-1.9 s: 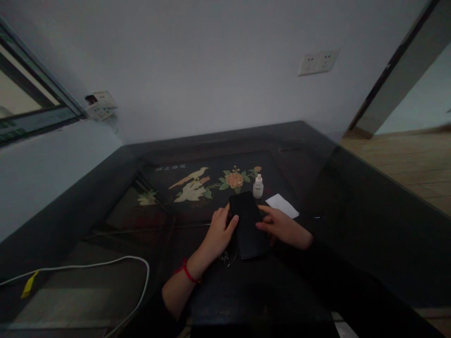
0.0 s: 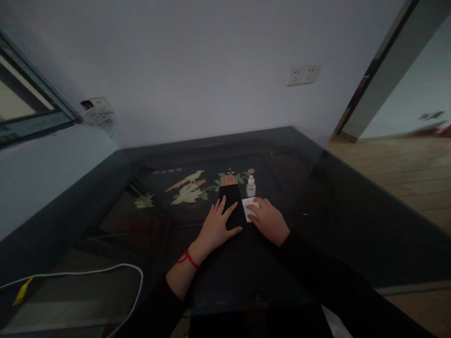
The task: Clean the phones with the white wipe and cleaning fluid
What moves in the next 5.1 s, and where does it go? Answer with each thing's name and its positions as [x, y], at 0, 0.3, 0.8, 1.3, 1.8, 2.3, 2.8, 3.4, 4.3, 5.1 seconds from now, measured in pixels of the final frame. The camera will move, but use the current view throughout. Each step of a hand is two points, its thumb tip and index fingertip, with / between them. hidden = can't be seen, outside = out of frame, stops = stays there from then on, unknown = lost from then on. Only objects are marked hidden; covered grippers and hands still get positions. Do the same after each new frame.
left hand: [240, 230]/[237, 204] [239, 229]/[237, 204] [240, 230]/[237, 203] [241, 229]/[237, 201] [200, 196]/[201, 196] [206, 199]/[206, 196] [220, 199]/[220, 191] [222, 204]/[221, 194] [224, 204]/[221, 194] [226, 210]/[223, 197]
right hand: [252, 213]/[248, 209] [253, 195]/[254, 189] [244, 192]/[247, 187] [247, 194]/[249, 186] [271, 190]/[277, 193] [259, 200]/[259, 196] [245, 207]/[243, 200] stops

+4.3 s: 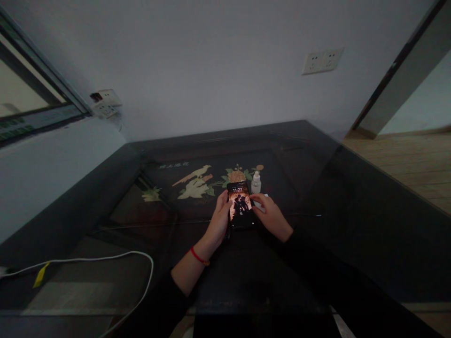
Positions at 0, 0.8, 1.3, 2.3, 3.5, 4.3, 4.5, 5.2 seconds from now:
black smartphone: [240, 205] [241, 205] [241, 204] [245, 207] [246, 213] [235, 208] stops
left hand: [231, 201]/[229, 191] [234, 207]/[231, 193] [234, 201]/[230, 196] [236, 206]/[236, 194] [240, 213]/[238, 203] [209, 195]/[211, 203] [208, 194]/[211, 201] [209, 193]/[214, 201]
right hand: [254, 208]/[248, 198] [255, 206]/[249, 199] [255, 205]/[249, 196] [265, 211]/[250, 200] [266, 224]/[255, 213] [260, 222]/[249, 210] [262, 222]/[249, 208] [263, 228]/[249, 212]

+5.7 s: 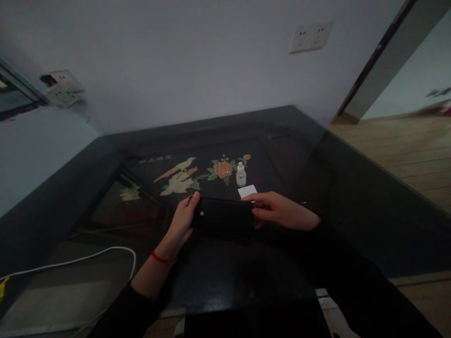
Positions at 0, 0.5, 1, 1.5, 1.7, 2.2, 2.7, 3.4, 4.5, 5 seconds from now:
black smartphone: [223, 215] [219, 215] [216, 224] [216, 201] [219, 202] [220, 203] [226, 215] [222, 215] [231, 210] [231, 209]
black phone case with charm: hidden hidden hidden [219, 203] [222, 204] [223, 205] [227, 214] [219, 195] [208, 204] [208, 209]
left hand: [202, 192]/[203, 202] [199, 195]/[193, 209] [196, 194]/[193, 207] [192, 195]/[201, 194] [192, 196]/[199, 201] [195, 199]/[203, 202] [213, 223]/[225, 196] [214, 206]/[214, 190] [202, 205]/[192, 184] [200, 211]/[194, 192]
right hand: [250, 214]/[236, 204] [253, 220]/[245, 218] [250, 224]/[238, 221] [244, 196]/[242, 182] [246, 194]/[244, 182] [245, 196]/[248, 183] [249, 199]/[247, 188] [243, 199]/[241, 182] [239, 191]/[238, 176] [237, 191]/[236, 179]

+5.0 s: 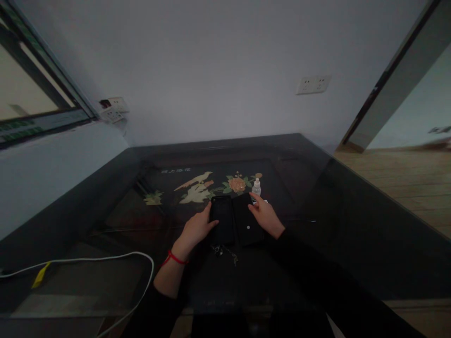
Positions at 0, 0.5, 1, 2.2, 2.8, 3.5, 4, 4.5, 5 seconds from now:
black phone case with charm: [222, 220] [219, 219] [217, 211] stops
white dropper cap: [257, 181] [257, 181] [257, 181] [257, 181] [274, 195] [271, 168] [262, 170] [257, 181] [258, 181]
left hand: [215, 220]/[210, 202] [209, 216]/[208, 202] [242, 196]/[241, 187] [258, 194]/[252, 190] [258, 194]/[253, 192] [258, 194]/[252, 192] [259, 194]/[253, 192] stops
right hand: [250, 205]/[249, 194] [245, 207]/[246, 196] [263, 179]/[262, 180] [255, 180]/[255, 180] [273, 195]/[271, 195] [274, 168]/[272, 168] [261, 169]/[259, 168] [255, 182]/[253, 182] [269, 190]/[276, 195]

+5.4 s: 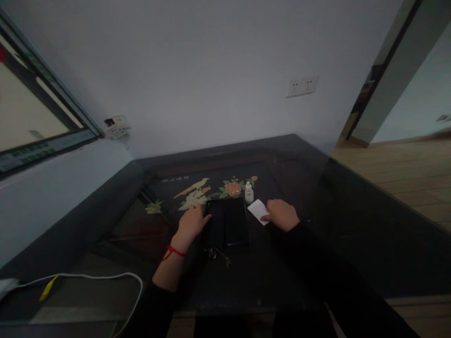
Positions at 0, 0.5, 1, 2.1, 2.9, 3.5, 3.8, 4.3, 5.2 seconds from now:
black phone case with charm: [214, 223] [209, 218] [240, 230] [239, 234] [241, 246] [241, 246] [241, 246] [241, 246] [239, 237]
white wipe: [259, 211] [256, 199] [265, 190] [250, 207] [247, 216] [247, 216] [247, 217] [249, 215] [235, 239]
left hand: [210, 214]/[206, 209] [202, 210]/[206, 208] [233, 218]/[241, 214] [234, 222]/[245, 219] [233, 221]/[257, 232] [232, 223]/[251, 230] [233, 221]/[253, 229] [230, 218]/[252, 222] [225, 217]/[242, 221]
right hand: [262, 211]/[264, 205] [256, 204]/[256, 202] [265, 196]/[271, 198] [259, 213]/[246, 200] [254, 219]/[240, 212] [253, 220]/[238, 214] [253, 220]/[238, 215] [257, 217]/[241, 209] [242, 237]/[227, 232]

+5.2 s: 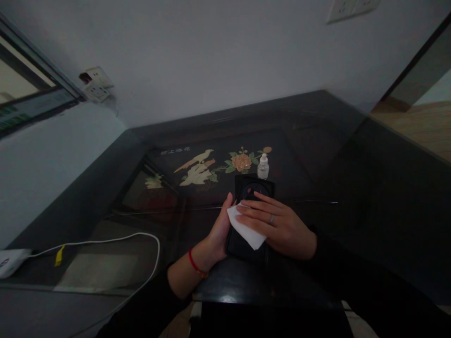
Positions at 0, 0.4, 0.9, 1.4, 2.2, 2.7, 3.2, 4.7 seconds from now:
black phone case with charm: [250, 221] [250, 224] [248, 215] [246, 213] [246, 212] [243, 209] [239, 205] [233, 203]
white wipe: [247, 228] [257, 209] [247, 242] [244, 267] [253, 224] [251, 237] [262, 223] [248, 242]
left hand: [232, 196]/[254, 202] [232, 195]/[255, 195] [229, 193]/[256, 192] [225, 190]/[256, 193] [227, 191]/[248, 187] [224, 191]/[250, 189] [222, 191]/[248, 190] [219, 188]/[242, 189]
right hand: [256, 225]/[237, 219] [265, 212]/[247, 202] [258, 236]/[239, 229] [255, 258]/[236, 252] [261, 225]/[241, 217] [260, 237]/[239, 228] [265, 225]/[247, 217] [255, 234]/[237, 231]

